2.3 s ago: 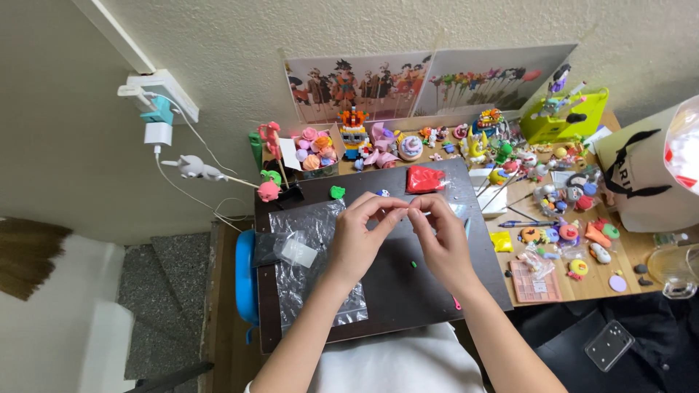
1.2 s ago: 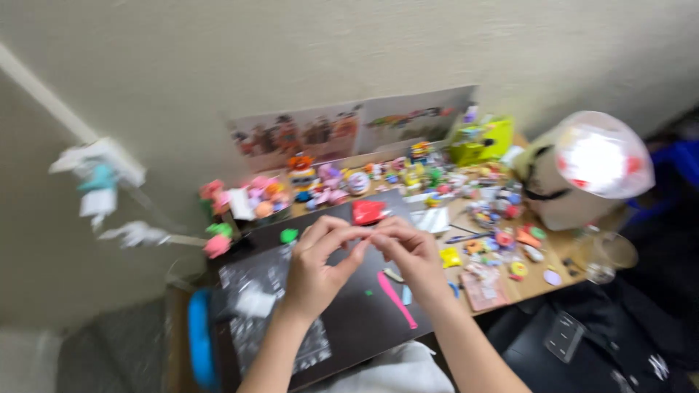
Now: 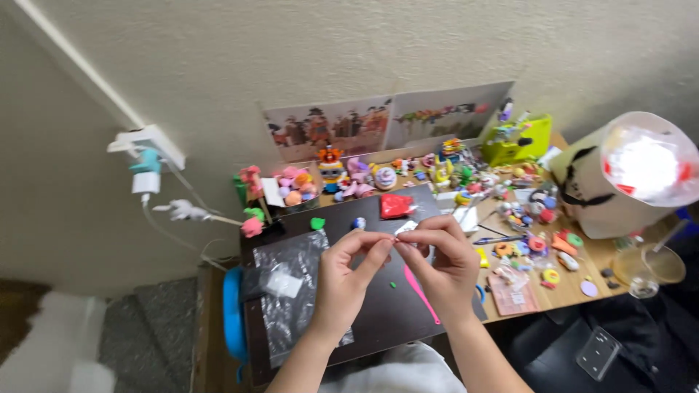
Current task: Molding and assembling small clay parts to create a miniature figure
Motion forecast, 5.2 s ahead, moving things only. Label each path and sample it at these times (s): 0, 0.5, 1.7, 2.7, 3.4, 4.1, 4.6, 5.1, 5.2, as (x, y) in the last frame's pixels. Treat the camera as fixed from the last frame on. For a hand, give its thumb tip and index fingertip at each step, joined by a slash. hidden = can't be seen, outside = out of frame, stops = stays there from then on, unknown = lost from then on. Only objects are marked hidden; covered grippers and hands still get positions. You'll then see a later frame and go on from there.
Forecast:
tiny red clay piece: (394, 239) (384, 258) (383, 253) (368, 243) (370, 252) (358, 249) (358, 252) (369, 265) (371, 263)
left hand: (388, 242)/(396, 244) (384, 261)/(390, 261) (377, 254)/(382, 253) (369, 249)/(367, 245) (367, 253)/(367, 254) (352, 247)/(357, 249) (351, 252)/(356, 257) (364, 269)/(371, 266) (369, 269)/(373, 265)
right hand: (398, 244)/(403, 235) (391, 260)/(389, 254) (381, 255)/(384, 244) (381, 250)/(370, 240) (372, 252)/(373, 248) (361, 250)/(365, 240) (371, 244)/(368, 246) (370, 268)/(371, 258) (373, 268)/(373, 258)

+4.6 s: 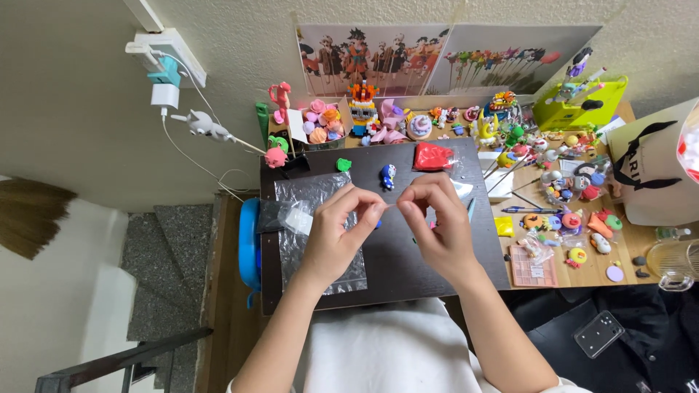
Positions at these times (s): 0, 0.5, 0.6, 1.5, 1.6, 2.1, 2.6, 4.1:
tiny red clay piece: (389, 205) (398, 222) (400, 219) (371, 257) (368, 261) (354, 257) (353, 261) hidden
clear fan-shaped plastic scraper: (460, 189) (460, 189) (460, 189) (460, 189) (460, 189) (460, 189) (434, 175) (482, 168)
left hand: (381, 204)/(385, 210) (393, 225)/(401, 223) (398, 226)/(403, 222) (372, 266)/(374, 260) (366, 262)/(366, 261) (353, 254)/(347, 260) (352, 256)/(354, 264) (441, 187)/(436, 185)
right hand: (404, 199)/(400, 201) (398, 224)/(401, 214) (402, 225)/(404, 214) (386, 271)/(366, 269) (404, 252)/(392, 245) (440, 201)/(443, 201) (435, 197)/(429, 194) (458, 160)/(453, 156)

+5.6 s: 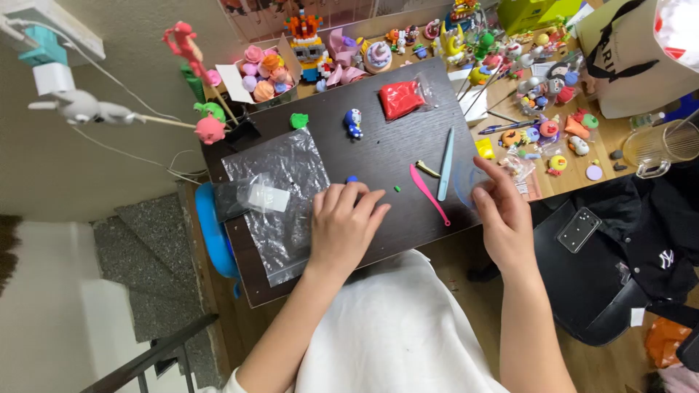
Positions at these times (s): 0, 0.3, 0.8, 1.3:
clear fan-shaped plastic scraper: (471, 183) (468, 187) (427, 197) (426, 199)
left hand: (385, 205)/(379, 197) (395, 192)/(390, 184) (384, 195)/(382, 189) (379, 204)/(381, 190)
right hand: (479, 190)/(478, 158) (476, 192)/(476, 161) (431, 212)/(425, 180) (414, 218)/(427, 185)

